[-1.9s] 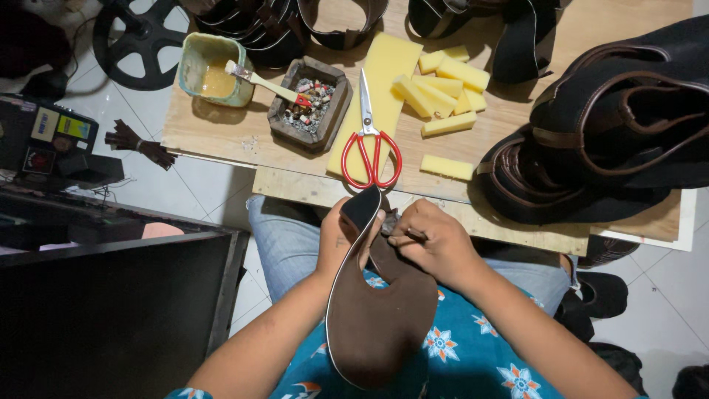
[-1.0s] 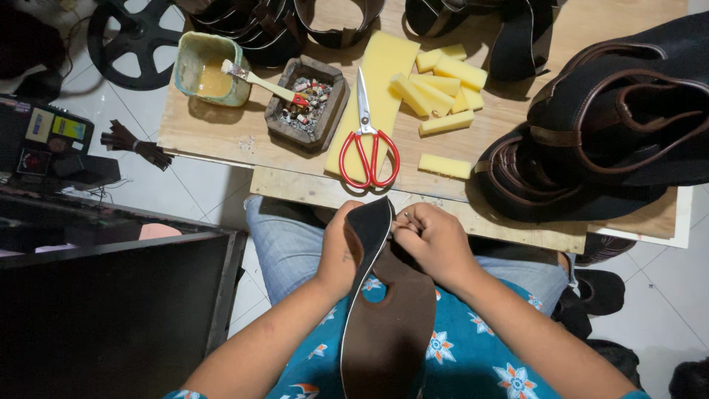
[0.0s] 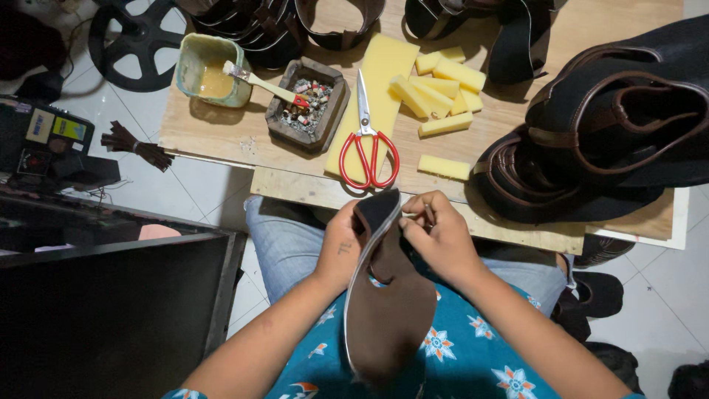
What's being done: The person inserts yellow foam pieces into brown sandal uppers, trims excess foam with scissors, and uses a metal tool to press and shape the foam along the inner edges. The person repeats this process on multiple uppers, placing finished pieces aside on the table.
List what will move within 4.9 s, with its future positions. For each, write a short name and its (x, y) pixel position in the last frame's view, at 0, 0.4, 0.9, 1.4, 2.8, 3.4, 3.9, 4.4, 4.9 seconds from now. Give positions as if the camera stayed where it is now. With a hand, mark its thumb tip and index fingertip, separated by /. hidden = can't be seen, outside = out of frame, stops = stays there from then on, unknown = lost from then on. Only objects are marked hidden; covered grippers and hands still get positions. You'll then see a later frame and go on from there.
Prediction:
brown and black sandal upper: (388, 294) (454, 169) (484, 152) (449, 162) (331, 240) (323, 247) stops
thin metal tool: (429, 214) hidden hidden hidden (434, 190) (423, 198) (412, 204) (425, 195) (436, 215)
left hand: (383, 227)/(381, 208) (378, 197)/(381, 169) (398, 172)/(403, 151) (387, 164)/(378, 151) (383, 213)/(387, 204) (387, 208)/(386, 212) (382, 214)/(378, 214) (379, 215)/(381, 222) (379, 221)/(380, 225)
right hand: (400, 227)/(408, 215) (432, 188)/(434, 181) (424, 177)/(415, 172) (432, 173)/(421, 185) (406, 203)/(400, 206) (400, 212)/(395, 215) (398, 208)/(398, 201) (438, 193)/(428, 193) (425, 210)/(422, 211)

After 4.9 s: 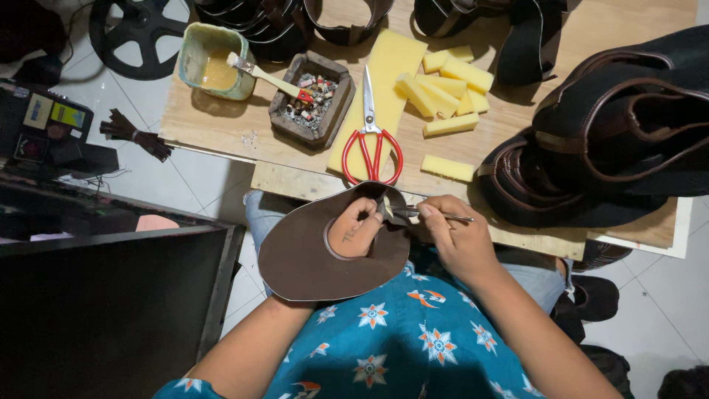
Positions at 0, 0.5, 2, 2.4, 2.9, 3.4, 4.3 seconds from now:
brown and black sandal upper: (325, 247) (323, 245) (324, 245) (319, 241) (322, 245) (327, 261) (279, 240)
thin metal tool: (436, 215) (436, 215) (434, 214) (441, 212) (439, 205) (443, 201) (435, 225)
left hand: (379, 219)/(380, 223) (382, 218)/(382, 225) (379, 223)/(377, 227) (378, 210)/(381, 220) (371, 208)/(377, 208) (379, 198)/(392, 203) (365, 208)/(382, 207)
right hand: (426, 210)/(422, 211) (428, 206)/(421, 208) (418, 210)/(411, 207) (427, 205)/(420, 205) (428, 199)/(416, 199) (441, 191)/(426, 195) (426, 220)/(418, 222)

